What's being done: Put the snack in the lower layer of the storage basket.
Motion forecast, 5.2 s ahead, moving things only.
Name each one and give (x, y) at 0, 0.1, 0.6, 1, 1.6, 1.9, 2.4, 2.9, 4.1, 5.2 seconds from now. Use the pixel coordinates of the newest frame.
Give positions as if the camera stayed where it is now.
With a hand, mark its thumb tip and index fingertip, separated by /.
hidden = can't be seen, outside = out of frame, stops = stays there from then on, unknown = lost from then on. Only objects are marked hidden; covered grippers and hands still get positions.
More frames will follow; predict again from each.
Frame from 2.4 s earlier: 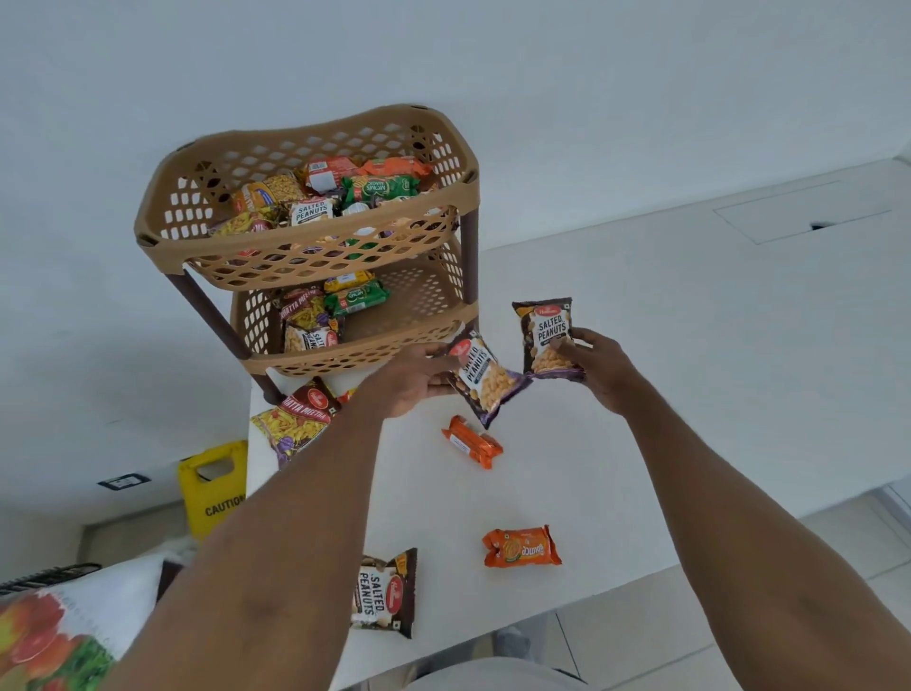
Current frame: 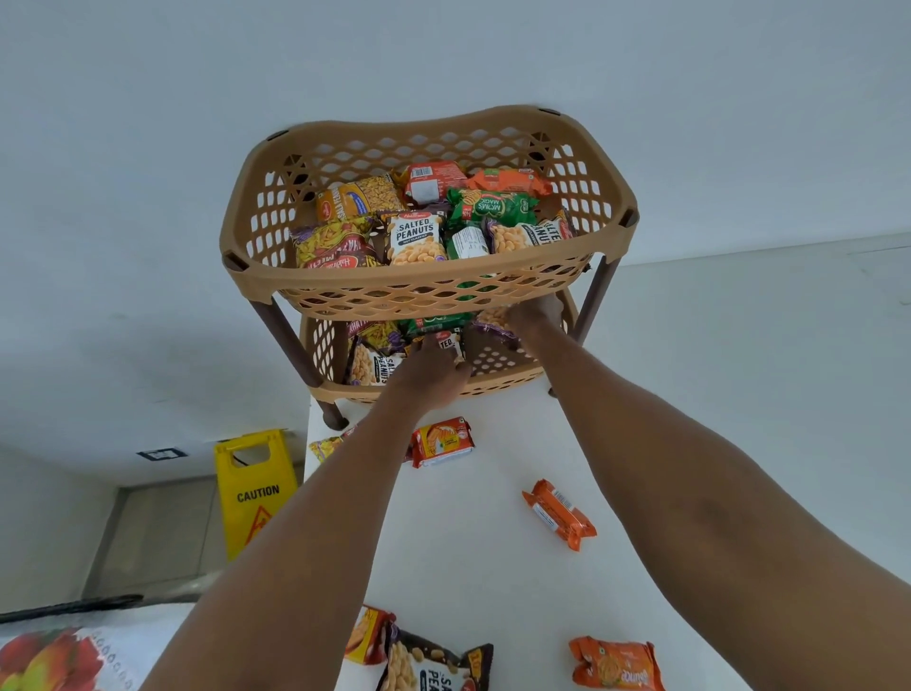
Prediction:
red and yellow biscuit packet: (443, 442) (443, 442) (443, 442) (443, 442) (443, 442) (464, 456) (476, 398) (501, 324) (495, 330) (492, 328)
orange biscuit packet: (559, 514) (559, 514) (559, 514) (559, 514) (559, 514) (548, 510) (537, 438) (517, 310) hidden (532, 327)
left hand: (464, 366)/(451, 362) (466, 366)/(454, 363) (467, 361)/(450, 363) (451, 395)/(442, 374) (457, 475)/(452, 427) (459, 478)/(454, 436) (467, 419)/(457, 379) (502, 343)/(504, 299) (489, 335)/(501, 312) (461, 419)/(447, 368)
right hand: (509, 292)/(516, 285) (508, 286)/(515, 286) (486, 307)/(482, 304) (492, 369)/(487, 346) (538, 503)/(549, 451) (541, 526)/(552, 476) (528, 440)/(543, 406) (515, 338)/(535, 282) (514, 332)/(506, 302) outside/(562, 629)

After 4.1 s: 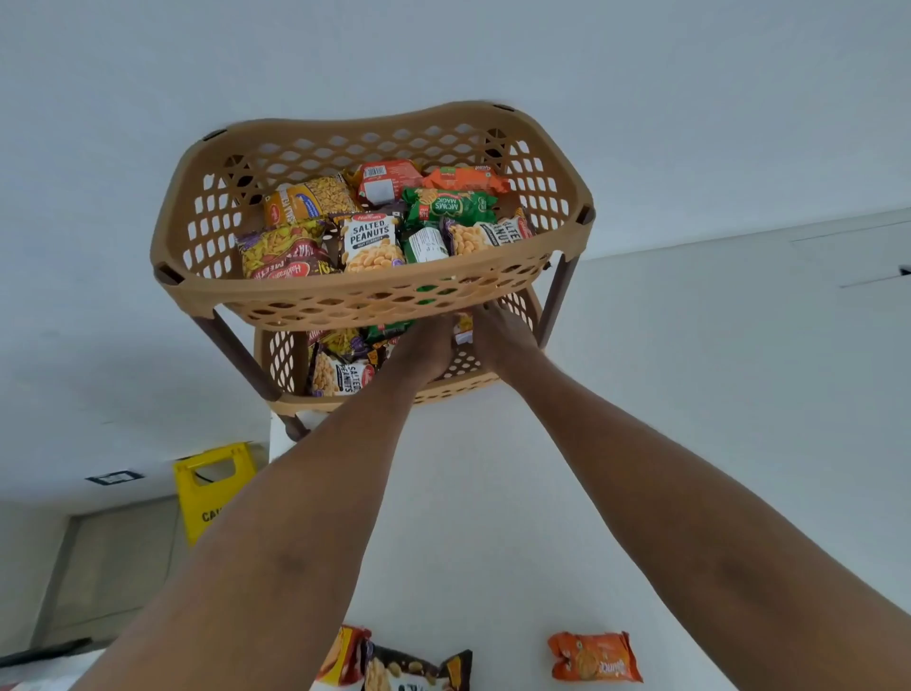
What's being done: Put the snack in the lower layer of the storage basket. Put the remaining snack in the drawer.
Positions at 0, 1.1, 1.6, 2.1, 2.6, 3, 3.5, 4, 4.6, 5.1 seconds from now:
orange biscuit packet: (594, 657) (578, 658) (474, 374) (450, 348) (456, 354) (466, 354) stops
yellow and maroon snack mix packet: (318, 462) (318, 462) (318, 462) (318, 462) (318, 462) (329, 458) (324, 478) (387, 500) (415, 512) (415, 512)
red and yellow biscuit packet: (343, 657) (343, 657) (343, 657) (343, 657) (343, 657) (343, 657) (310, 649) (401, 579) (420, 580) (420, 580)
salted peanuts packet: (416, 674) (416, 674) (416, 674) (416, 674) (416, 674) (416, 674) outside (485, 615) (518, 590) (511, 605)
left hand: (455, 336)/(466, 312) (429, 423)/(413, 372) (432, 425)/(414, 372) (433, 425)/(414, 373) (431, 430)/(415, 373) (366, 485)/(358, 439) (328, 526)/(324, 475) (388, 544)/(391, 499) (391, 613)/(369, 564) outside/(376, 668)
right hand: (480, 331)/(470, 301) outside/(540, 628) (473, 396)/(468, 356) (457, 343)/(450, 351) (478, 347)/(475, 353) (473, 434)/(466, 401) outside/(313, 669) (428, 637)/(395, 597) (457, 671)/(441, 645) outside

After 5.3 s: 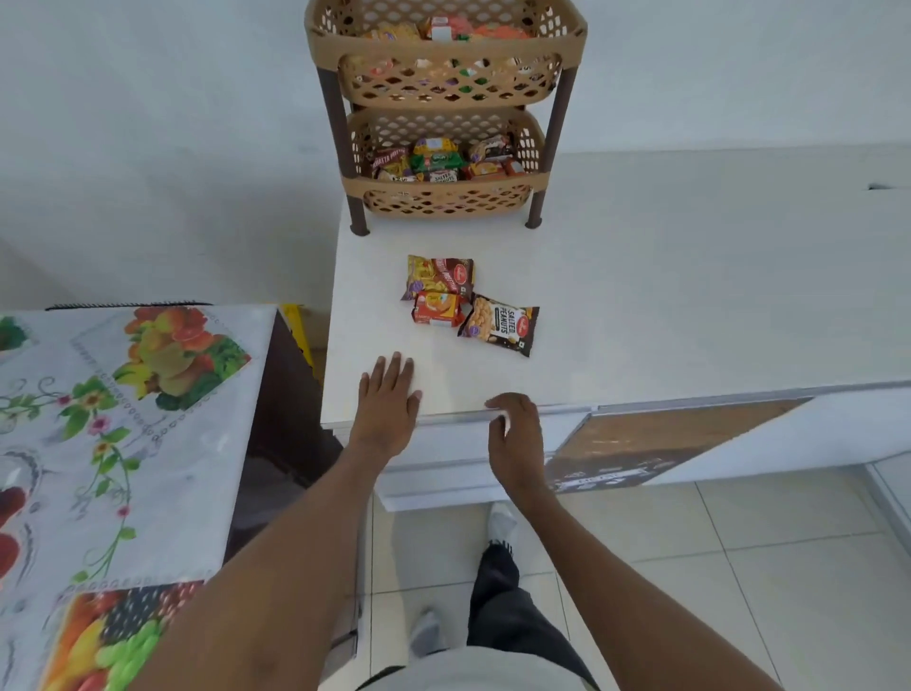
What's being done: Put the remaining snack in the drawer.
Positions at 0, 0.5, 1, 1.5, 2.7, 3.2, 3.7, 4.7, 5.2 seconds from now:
salted peanuts packet: (500, 323) (500, 323) (500, 323) (500, 323) (500, 323) (498, 320) (505, 319) (491, 463) (487, 451)
white drawer: (458, 436) (458, 441) (458, 447) (463, 454) (479, 564) stops
left hand: (413, 390)/(405, 359) (410, 403)/(407, 369) (411, 403)/(407, 369) (410, 404)/(407, 369) (396, 375)/(384, 347) (396, 355)/(379, 327) stops
right hand: (505, 421)/(492, 407) (480, 425)/(484, 416) (487, 426)/(486, 420) (497, 430)/(493, 429) (519, 554)/(519, 595) (508, 325)/(532, 335) (509, 329)/(526, 323) (506, 456)/(496, 436) (490, 472)/(482, 456)

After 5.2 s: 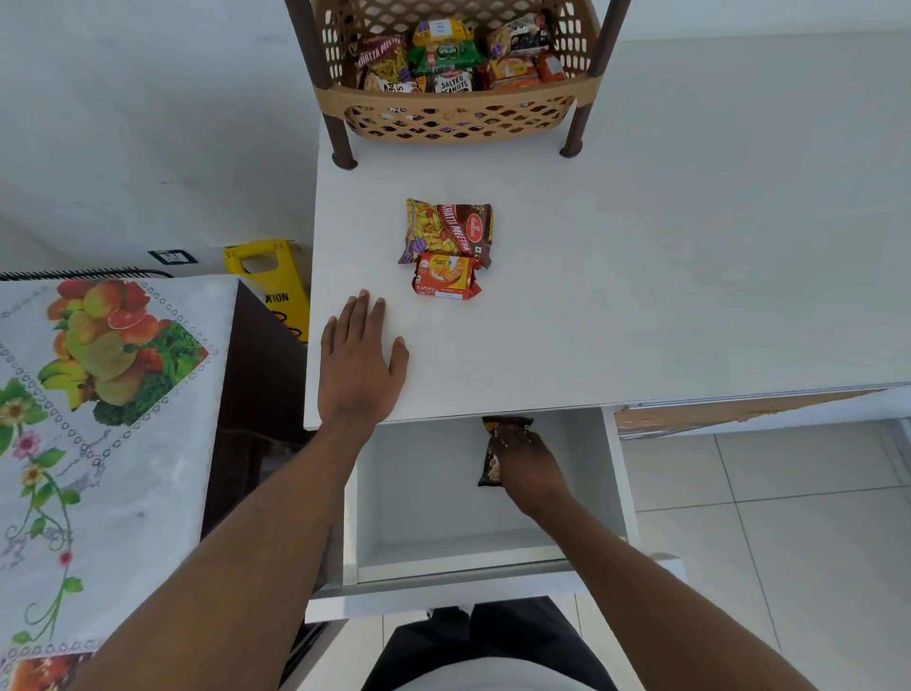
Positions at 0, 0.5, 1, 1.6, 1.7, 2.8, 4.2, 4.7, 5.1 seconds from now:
yellow and maroon snack mix packet: (447, 232) (447, 232) (447, 232) (447, 232) (447, 232) (447, 232) (467, 292) (427, 486) (413, 467)
red and yellow biscuit packet: (446, 275) (446, 275) (441, 292) (472, 498) (464, 493) (464, 450) stops
right hand: (506, 466)/(496, 446) (455, 347)/(455, 312) (455, 307)/(449, 265) (473, 502)/(466, 471) (466, 507)/(471, 478) (433, 472)/(465, 481) (488, 312)/(485, 291) (450, 480)/(430, 469) (439, 446)/(423, 426)

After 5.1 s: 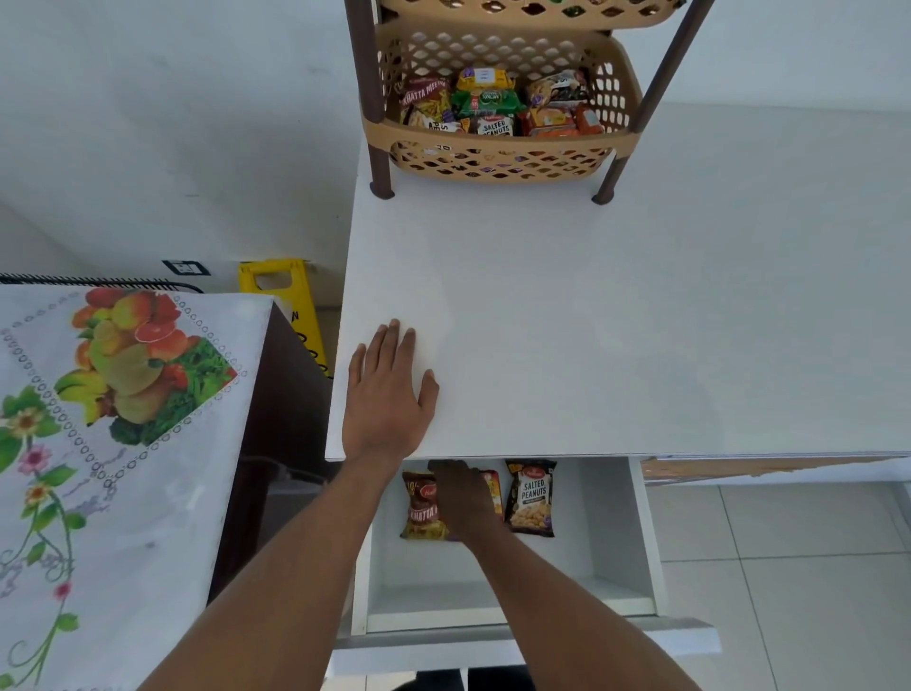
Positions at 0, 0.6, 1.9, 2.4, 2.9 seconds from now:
white drawer: (518, 650) (518, 650) (510, 586) (506, 507) (496, 494)
left hand: (423, 370)/(402, 331) (424, 371)/(403, 332) (432, 451)/(444, 412) (453, 501)/(443, 425) (440, 467)/(447, 422)
right hand: (455, 485)/(438, 462) (449, 518)/(440, 486) (513, 579)/(554, 462) (526, 500)/(538, 434) (559, 483)/(541, 449)

